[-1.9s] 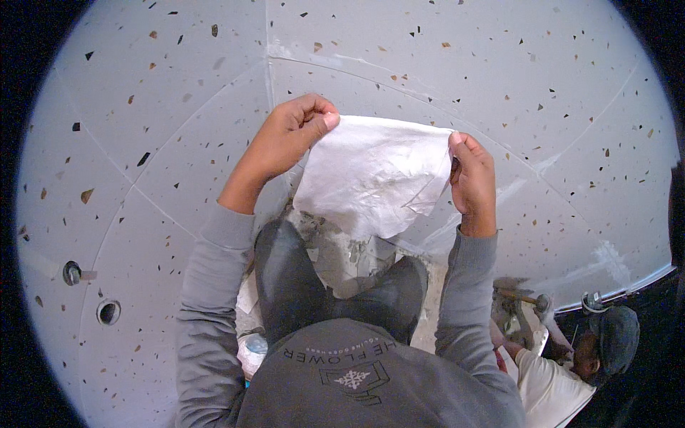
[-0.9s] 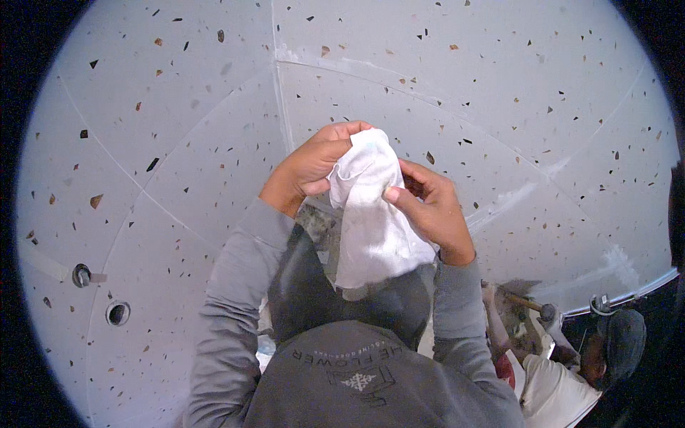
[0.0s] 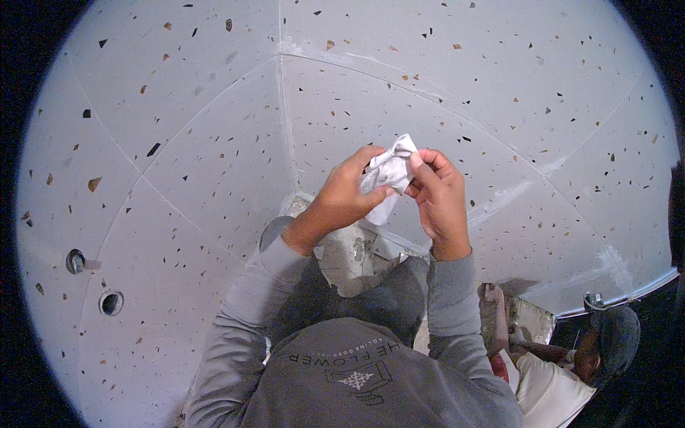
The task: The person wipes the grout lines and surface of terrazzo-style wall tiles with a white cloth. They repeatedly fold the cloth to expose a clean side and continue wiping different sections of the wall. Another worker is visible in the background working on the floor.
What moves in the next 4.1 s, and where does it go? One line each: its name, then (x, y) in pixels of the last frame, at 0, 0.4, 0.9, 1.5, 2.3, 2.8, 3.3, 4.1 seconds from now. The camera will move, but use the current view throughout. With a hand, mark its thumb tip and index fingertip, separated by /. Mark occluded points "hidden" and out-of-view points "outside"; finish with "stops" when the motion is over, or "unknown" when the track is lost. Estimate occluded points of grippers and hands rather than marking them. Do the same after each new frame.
white cloth: (391, 175) (375, 195) (383, 188) (298, 49) (337, 61) (359, 68) (460, 115) (443, 104)
left hand: (391, 190)/(382, 154) (378, 174)/(383, 161) (384, 196)/(380, 164) (295, 53)/(285, 40) (334, 69)/(340, 53) (347, 74)/(360, 56) (444, 123)/(463, 110) (423, 109)/(446, 96)
right hand: (415, 155)/(411, 156) (388, 209)/(396, 150) (391, 192)/(389, 188) (617, 73)/(620, 77) (613, 70)/(618, 79) (617, 75)/(620, 79) unknown

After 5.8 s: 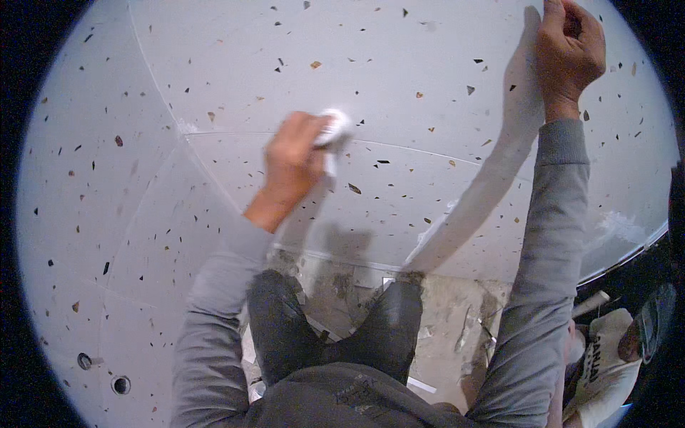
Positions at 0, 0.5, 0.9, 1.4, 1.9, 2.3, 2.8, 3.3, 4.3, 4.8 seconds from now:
white cloth: (334, 132) (351, 160) (321, 150) (337, 149) (270, 150) (208, 147) (202, 122) (194, 119) (212, 126) (219, 122)
left hand: (315, 141)/(325, 120) (340, 174)/(339, 153) (313, 158)/(306, 141) (330, 160)/(323, 144) (266, 158)/(256, 147) (206, 151)/(194, 149) (208, 133)/(199, 124) (203, 130)/(193, 120) (219, 137)/(209, 123) (216, 134)/(207, 121)
right hand: outside/(563, 10) outside/(556, 4) outside/(561, 7) outside/(563, 9) (558, 3)/(564, 9) (555, 3)/(566, 13) (555, 2)/(569, 13) (554, 3)/(565, 12) (551, 1)/(568, 10) (562, 8)/(577, 20)

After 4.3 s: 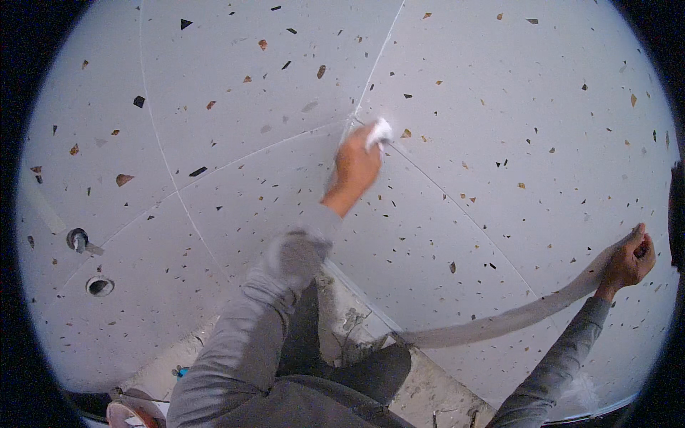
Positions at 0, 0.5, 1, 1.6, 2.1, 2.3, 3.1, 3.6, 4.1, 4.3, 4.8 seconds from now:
white cloth: (379, 134) (384, 135) (378, 134) (399, 155) (370, 167) (392, 178) (359, 238) (365, 327) (390, 344) (407, 356) (434, 363)
left hand: (377, 148)/(379, 129) (375, 143)/(375, 125) (376, 147)/(372, 127) (389, 163)/(390, 137) (367, 170)/(366, 153) (390, 185)/(392, 167) (361, 236)/(353, 222) (365, 318)/(362, 308) (391, 328)/(385, 324) (404, 344)/(400, 338) (427, 344)/(424, 346)
right hand: (640, 226)/(645, 235) (642, 234)/(645, 243) (640, 228)/(643, 237) (640, 230)/(643, 237) (641, 226)/(640, 231) (642, 227)/(642, 234) (646, 229)/(648, 231) (446, 335)/(443, 335) (386, 357)/(382, 363) (414, 363)/(414, 360) (447, 372)/(449, 366)

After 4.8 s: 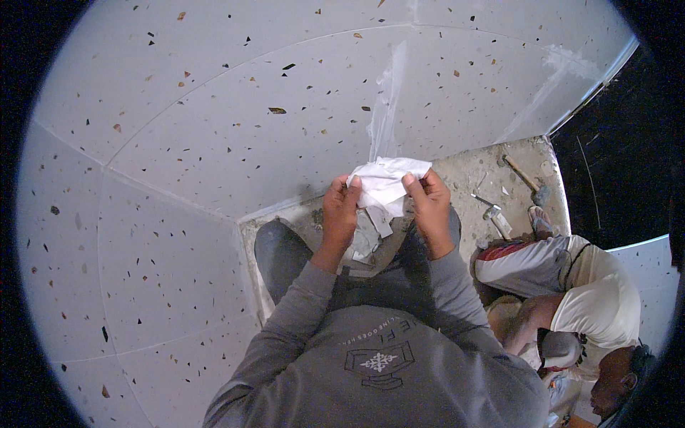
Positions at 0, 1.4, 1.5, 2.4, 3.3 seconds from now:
white cloth: (385, 183) (345, 173) (349, 171) (365, 190) (365, 189)
left hand: (357, 179)/(361, 181) (329, 161)/(335, 155) (335, 161)/(343, 158) (351, 198)/(337, 177) (350, 185)/(354, 175)
right hand: (406, 176)/(403, 168) (394, 216)/(401, 218) (392, 205)/(398, 204) (387, 176)/(391, 179) (373, 207)/(378, 182)

